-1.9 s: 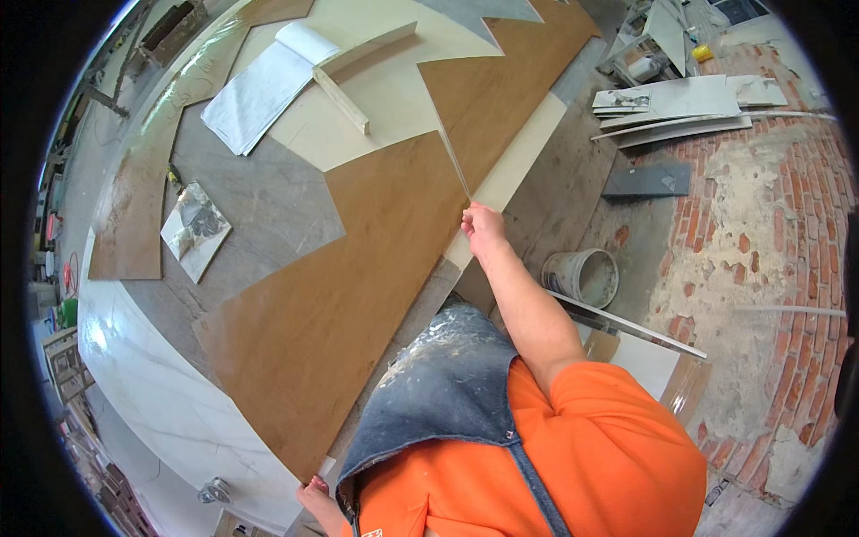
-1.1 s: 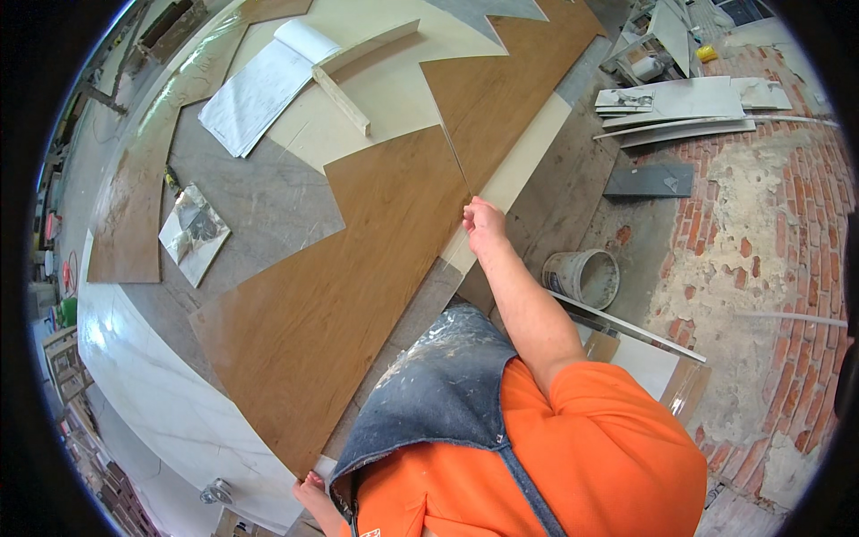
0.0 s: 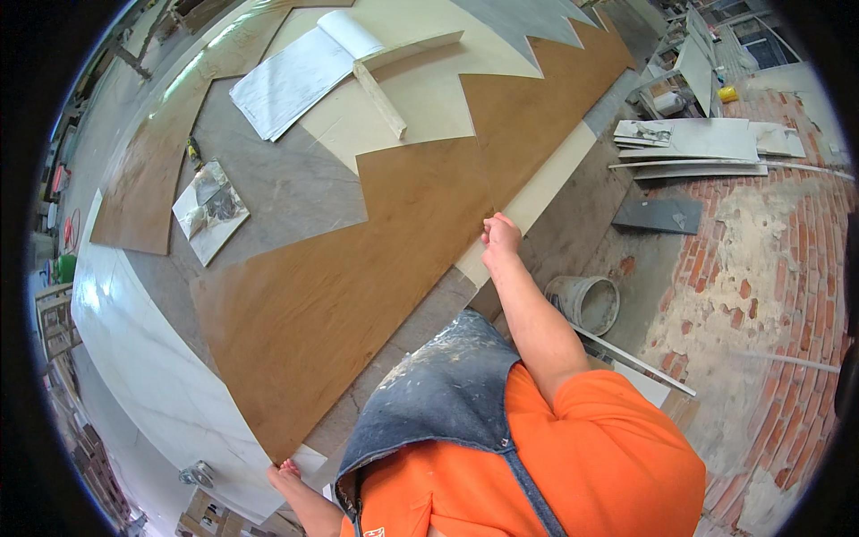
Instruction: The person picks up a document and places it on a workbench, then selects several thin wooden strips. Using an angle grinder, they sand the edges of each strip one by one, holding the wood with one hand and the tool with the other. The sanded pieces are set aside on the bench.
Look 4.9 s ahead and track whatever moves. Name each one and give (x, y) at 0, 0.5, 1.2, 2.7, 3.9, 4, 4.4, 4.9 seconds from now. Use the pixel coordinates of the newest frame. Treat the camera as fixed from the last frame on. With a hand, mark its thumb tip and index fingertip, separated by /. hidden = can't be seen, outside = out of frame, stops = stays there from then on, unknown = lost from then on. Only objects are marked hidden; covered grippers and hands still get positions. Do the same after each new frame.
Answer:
brown zigzag-cut wood-grain panel: (346, 279) (340, 279) (363, 252) (336, 283) (368, 312) stops
white paper document: (302, 77) (302, 77) (302, 77) (302, 77) (305, 85) (304, 86) (288, 34) (303, 177)
left hand: (268, 458)/(277, 460) (250, 452)/(253, 463) (355, 222)/(339, 206) (322, 377)/(292, 372) (454, 446)/(453, 452) (448, 447)/(446, 452) (371, 432)/(362, 436) (308, 266)/(265, 231)
right hand: (483, 219)/(493, 210) (476, 218)/(486, 211) (461, 234)/(473, 221) (464, 248)/(479, 225) (346, 57)/(363, 43) (349, 56)/(362, 48) (338, 6)/outside (257, 114)/(196, 151)

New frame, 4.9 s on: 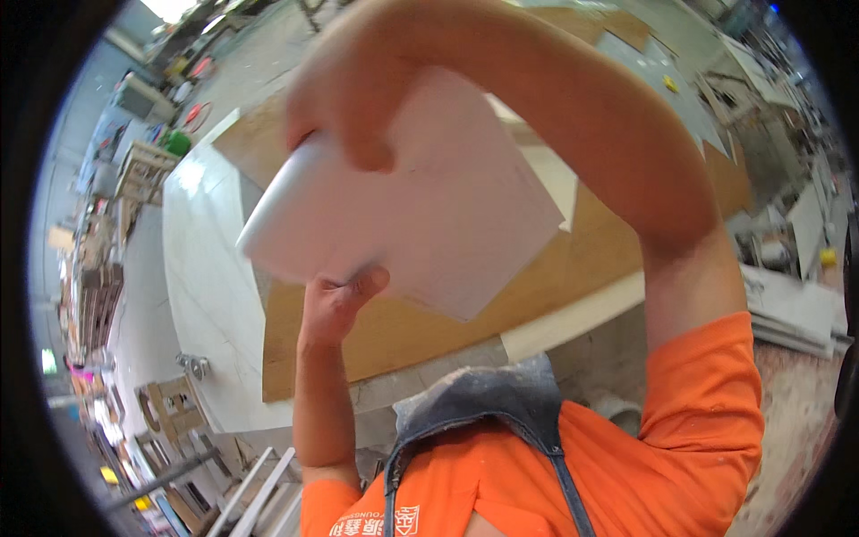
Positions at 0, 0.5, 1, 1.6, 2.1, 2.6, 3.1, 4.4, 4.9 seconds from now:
white paper document: (409, 208) (358, 259) (345, 259) (389, 264) (488, 247) (522, 321) (513, 326) (315, 346) (273, 401)
left hand: (379, 276)/(363, 232) (305, 320)/(311, 296) (295, 319)/(310, 289) (357, 343)/(364, 303) (377, 339)/(386, 327) (392, 313)/(402, 278) (429, 331)/(440, 305) (313, 414)/(308, 395) (292, 460)/(288, 444)
right hand: (385, 156)/(334, 154) (551, 163)/(552, 147) (405, 347)/(400, 312) (443, 333)/(441, 291) (584, 267)/(576, 244) (578, 271)/(569, 245) (561, 281)/(551, 259) (398, 329)/(382, 310) (321, 365)/(311, 351)

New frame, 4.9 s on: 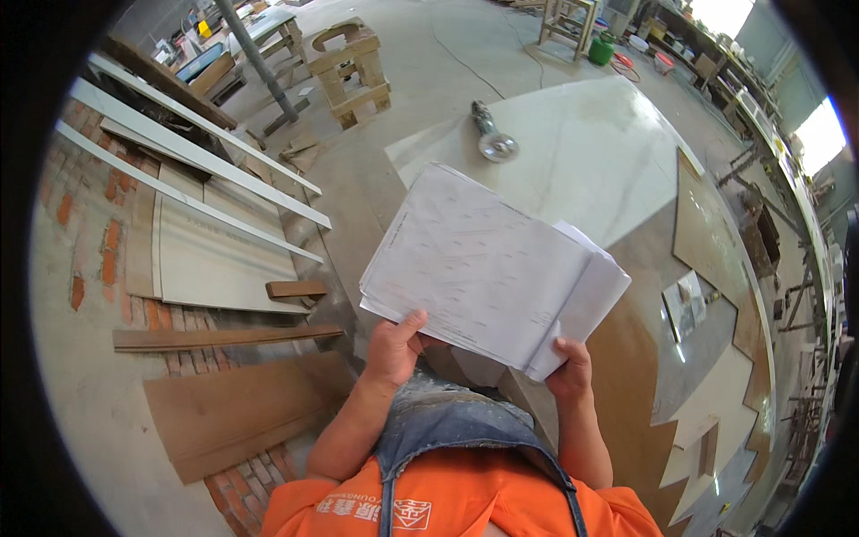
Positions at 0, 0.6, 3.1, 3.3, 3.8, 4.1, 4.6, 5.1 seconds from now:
white paper document: (490, 273) (502, 113) hidden hidden hidden hidden hidden hidden
left hand: (420, 311)/(425, 290) (288, 220)/(299, 208) unknown
right hand: (560, 341)/(551, 311) (538, 169)/(539, 160) (507, 45)/(507, 47) (505, 42)/(504, 43) outside outside outside (490, 1)/(488, 3)

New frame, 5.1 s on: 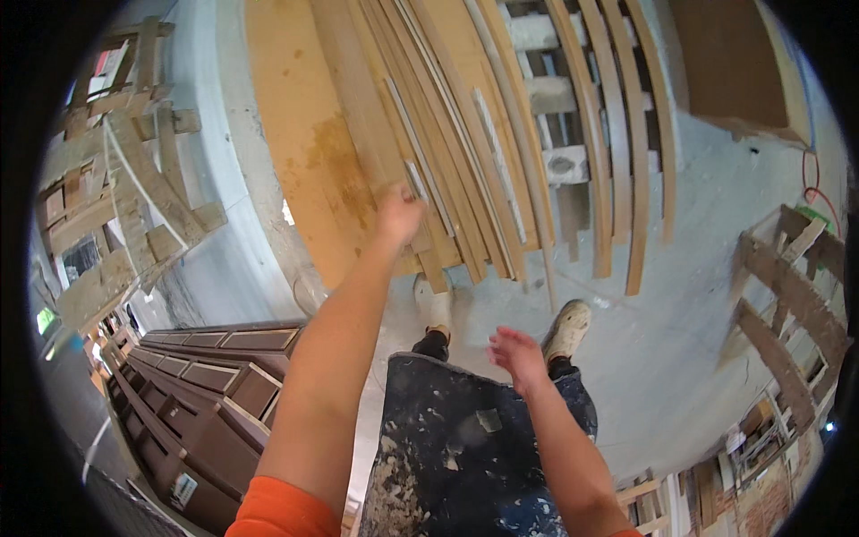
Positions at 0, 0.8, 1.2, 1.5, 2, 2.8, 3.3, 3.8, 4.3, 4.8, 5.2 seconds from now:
short thin wooden strip: (411, 158) (411, 158) (414, 153) (415, 163) (393, 184) (383, 301) (392, 300) (394, 303) (396, 303) (399, 300) (405, 303)
left hand: (423, 201)/(410, 190) (433, 179)/(411, 167) (438, 180)/(418, 168) (426, 175)/(412, 164) (411, 194)/(401, 179) (416, 336)/(405, 313) (417, 329)/(408, 306) (418, 330)/(408, 306) (421, 330)/(410, 307) stops
right hand: (500, 337)/(499, 331) (487, 279)/(483, 281) (490, 280)/(485, 281) (487, 279)/(483, 281) (490, 273)/(485, 277) (473, 284)/(472, 283) (482, 280)/(482, 275) (488, 280)/(492, 272) (472, 274)/(479, 270) (481, 279)/(491, 274) (460, 277)/(482, 272)

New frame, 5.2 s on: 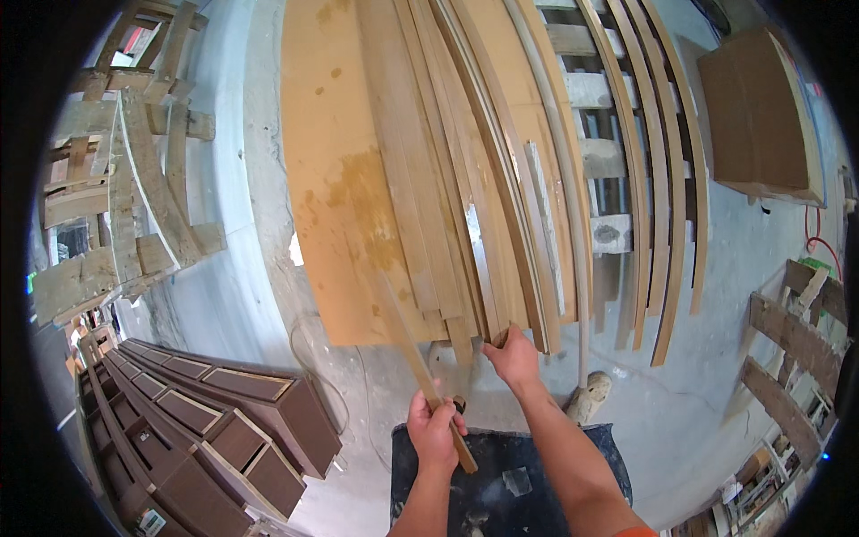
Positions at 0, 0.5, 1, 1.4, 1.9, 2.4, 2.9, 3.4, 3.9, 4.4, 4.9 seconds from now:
short thin wooden strip: (421, 373) (425, 377) (429, 375) (430, 372) (433, 374) (435, 373) (453, 370) (461, 369) stops
left hand: (449, 403)/(438, 382) (450, 406)/(438, 380) (454, 403)/(442, 380) (456, 401)/(444, 380) (456, 402)/(447, 381) (459, 401)/(450, 380) (472, 408)/(467, 381) (478, 405)/(474, 378) stops
right hand: (482, 347)/(505, 342) (481, 344)/(503, 339) (496, 343)/(515, 338) (495, 340)/(515, 335) (495, 343)/(509, 340) (489, 350)/(503, 342) (501, 357)/(521, 336) (552, 345)/(562, 332) (550, 324)/(558, 319) (549, 321)/(561, 313) (538, 340)/(547, 332)

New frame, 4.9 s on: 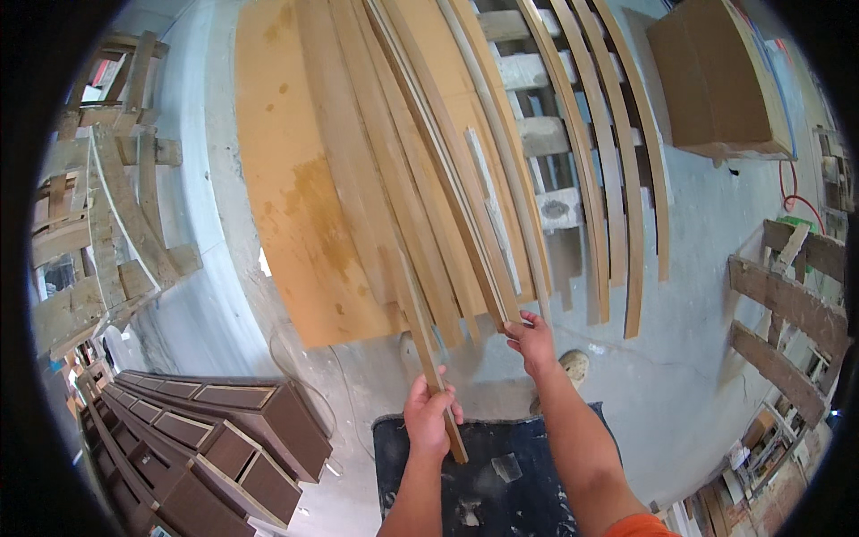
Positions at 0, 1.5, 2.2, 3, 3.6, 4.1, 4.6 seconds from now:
short thin wooden strip: (428, 360) (426, 358) (419, 356) hidden hidden hidden outside
long thin wooden strip: (459, 154) (451, 159) (475, 189) hidden hidden hidden (803, 346)
right hand: (505, 324)/(515, 315) (502, 339)/(511, 332) (547, 405)/(552, 401) outside unknown

